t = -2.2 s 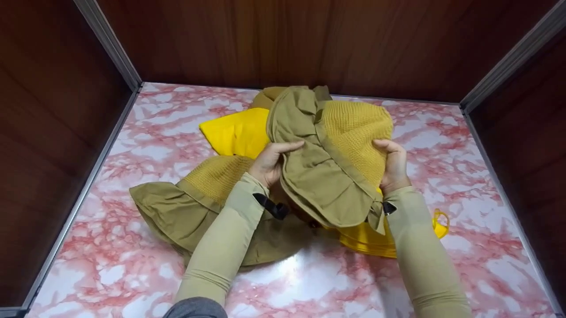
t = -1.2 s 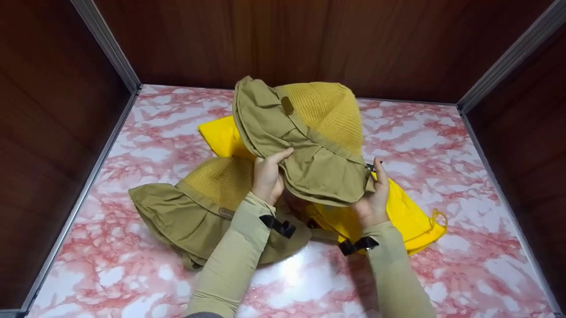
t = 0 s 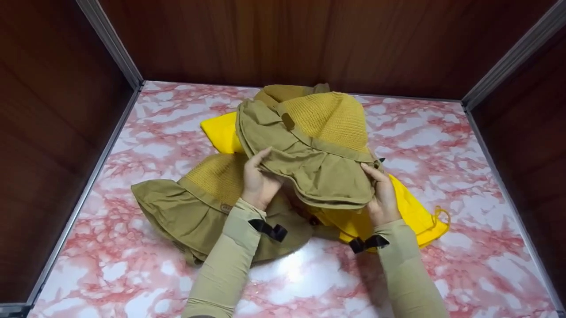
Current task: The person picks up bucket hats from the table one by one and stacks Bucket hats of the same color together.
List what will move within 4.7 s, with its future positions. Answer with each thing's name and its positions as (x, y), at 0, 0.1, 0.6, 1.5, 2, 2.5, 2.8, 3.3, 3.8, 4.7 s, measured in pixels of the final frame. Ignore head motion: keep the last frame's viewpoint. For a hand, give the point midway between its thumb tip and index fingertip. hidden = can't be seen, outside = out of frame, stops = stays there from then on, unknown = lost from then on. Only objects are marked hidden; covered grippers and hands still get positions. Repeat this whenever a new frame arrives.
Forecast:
khaki bucket hat with woven crown: (310, 148) (312, 150) (313, 159) (308, 162) (288, 180) (251, 189) (236, 198) (229, 202) stops
left hand: (277, 145) (273, 141) (262, 137) (236, 134) (237, 150) (190, 161) (171, 170) (172, 175) (191, 167) (241, 173)
right hand: (367, 159) (369, 160) (379, 157) (381, 151) (356, 155) (322, 170) (301, 179) (292, 186) (291, 188) (274, 197)

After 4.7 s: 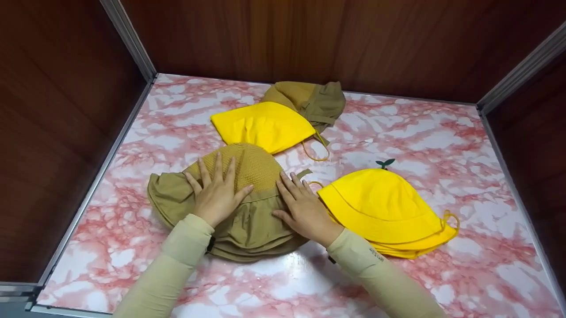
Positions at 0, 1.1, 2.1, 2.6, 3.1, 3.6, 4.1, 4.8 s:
yellow bucket hat with sprout: (263, 126) (263, 126) (262, 125) (262, 123) (277, 128) (296, 125) (320, 108) (315, 132)
right hand: (280, 193) (288, 166) (304, 132) (305, 127) (316, 130) (331, 116) (362, 101) (372, 128)

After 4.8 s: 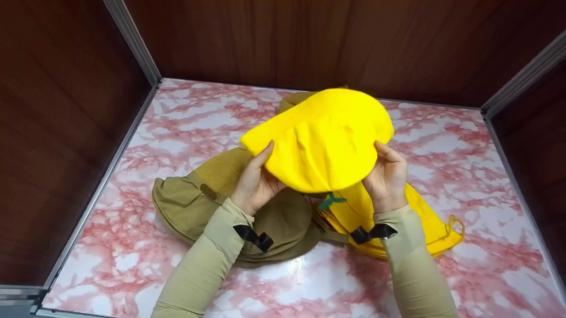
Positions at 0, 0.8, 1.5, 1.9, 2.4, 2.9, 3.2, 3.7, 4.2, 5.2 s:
yellow bucket hat with sprout: (323, 141) (312, 143) (330, 150) (327, 173) (321, 191) (317, 162) (302, 141) (297, 143) (312, 150) (334, 162)
left hand: (284, 140) (288, 149) (278, 154) (286, 148) (307, 173) (298, 157) (293, 152) (298, 157) (299, 154) (289, 153)
right hand: (377, 133) (356, 146) (371, 147) (361, 155) (351, 159) (371, 149) (360, 154) (364, 161) (364, 161) (386, 167)

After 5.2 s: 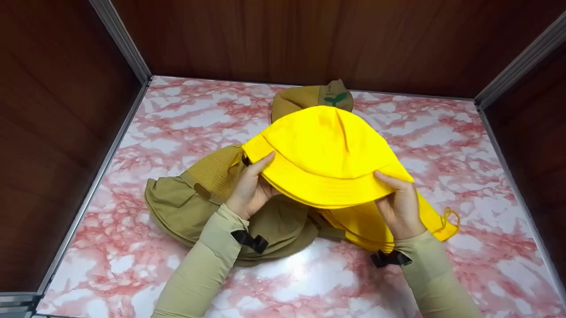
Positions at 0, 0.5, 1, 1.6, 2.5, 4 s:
yellow bucket hat with sprout: (328, 157) (333, 158) (344, 159) (374, 171) (389, 203) (398, 204)
left hand: (283, 150) (291, 154) (291, 153) (316, 156) (335, 184) (345, 195)
right hand: (381, 161) (393, 156) (404, 160) (426, 166) (429, 198) (384, 194)

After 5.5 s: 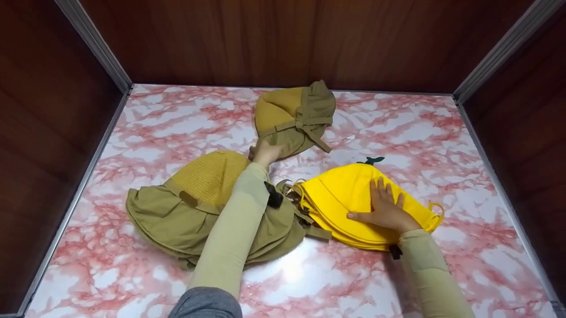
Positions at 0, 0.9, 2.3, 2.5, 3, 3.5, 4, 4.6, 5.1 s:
khaki bucket hat with woven crown and bow: (294, 120) (301, 121) (301, 120) (304, 122) (314, 129) (318, 130) (330, 116) (330, 116) (318, 120)
left hand: (283, 140) (284, 148) (289, 137) (292, 137) (299, 140) (296, 135) (301, 127) (305, 129) (293, 128)
right hand: (365, 194) (366, 194) (333, 136) (333, 132) (335, 130) (336, 134) (335, 129) (328, 133) (339, 129)

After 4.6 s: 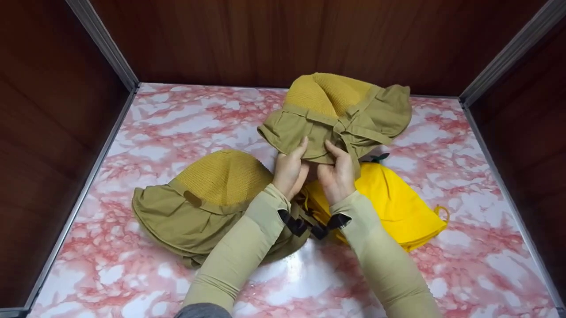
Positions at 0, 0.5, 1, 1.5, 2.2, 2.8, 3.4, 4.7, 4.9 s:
khaki bucket hat with woven crown and bow: (336, 117) (325, 121) (319, 125) (320, 126) (319, 123) (302, 124) (299, 130) (285, 159) (276, 161)
left hand: (311, 130) (299, 129) (286, 132) (285, 133) (296, 138) (276, 138) (265, 137) (216, 131) (200, 138)
right hand: (334, 134) (345, 131) (358, 129) (350, 137) (342, 141) (358, 134) (367, 135) (372, 144) (365, 150)

